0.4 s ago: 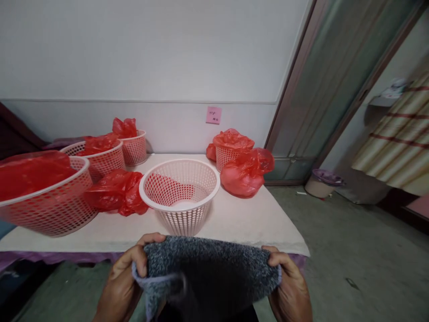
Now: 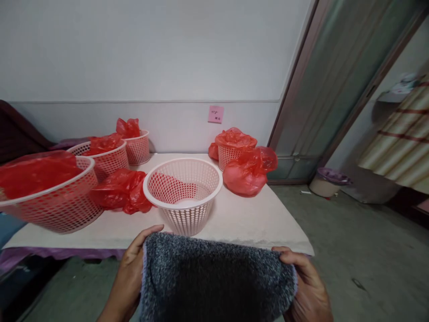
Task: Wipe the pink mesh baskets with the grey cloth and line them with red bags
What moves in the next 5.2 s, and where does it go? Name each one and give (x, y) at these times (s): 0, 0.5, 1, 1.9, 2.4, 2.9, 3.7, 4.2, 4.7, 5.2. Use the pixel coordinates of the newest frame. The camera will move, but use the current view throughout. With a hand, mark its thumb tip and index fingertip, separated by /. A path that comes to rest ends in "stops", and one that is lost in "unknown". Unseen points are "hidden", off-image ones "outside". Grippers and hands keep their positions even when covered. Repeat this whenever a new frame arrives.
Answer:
grey cloth: (216, 277) (206, 274) (204, 277) (209, 269) (212, 266) (212, 265) (178, 262) (161, 265) (156, 317) (165, 298)
left hand: (157, 234)/(161, 228) (163, 246)/(160, 239) (169, 242)/(173, 240) (192, 253)/(209, 248) (205, 292)/(206, 274) (193, 284)/(202, 279) (163, 297)/(169, 285) (157, 310)/(158, 304) outside/(131, 298) (131, 274)/(138, 269)
right hand: (281, 264)/(284, 263) (263, 253)/(259, 244) (255, 250)/(240, 253) (214, 268)/(211, 254) (221, 252)/(217, 250) (224, 248)/(219, 247) (189, 249)/(193, 245) (163, 253)/(169, 247) (183, 269)/(192, 255) (207, 251)/(207, 244)

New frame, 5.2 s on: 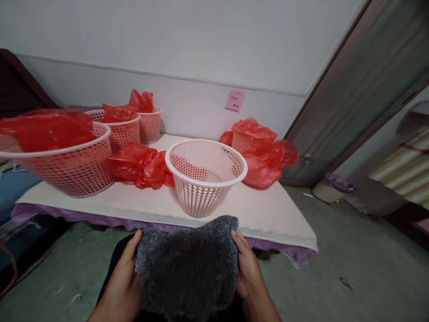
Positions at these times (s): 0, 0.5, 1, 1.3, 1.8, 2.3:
grey cloth: (188, 267) (167, 251) (179, 243) (184, 245) (184, 251) (191, 252)
left hand: (154, 241)/(160, 237) (157, 223)/(162, 210) (160, 229)/(160, 218) (154, 240)/(153, 228) (161, 248)/(153, 225) (163, 248)/(159, 224)
right hand: (230, 230)/(226, 224) (212, 249)/(194, 246) (215, 249)/(195, 249) (226, 249)/(217, 238) (227, 242)/(220, 232) (227, 251)/(223, 236)

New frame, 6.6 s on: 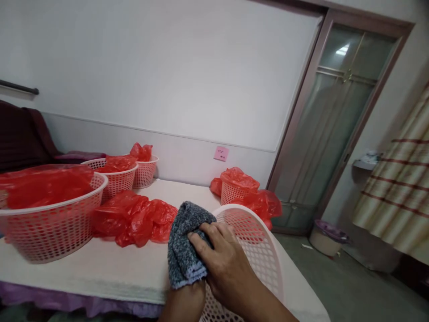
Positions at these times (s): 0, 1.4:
grey cloth: (188, 241) (215, 224)
right hand: (203, 256)/(190, 233) (211, 240)/(197, 220)

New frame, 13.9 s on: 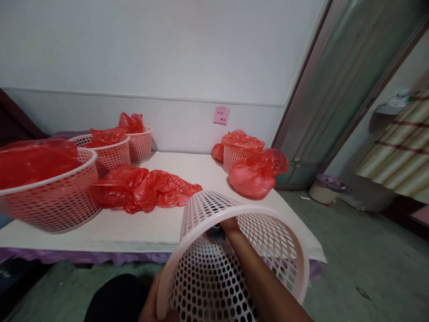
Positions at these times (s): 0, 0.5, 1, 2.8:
grey cloth: (216, 234) (206, 249) (191, 273) (195, 290)

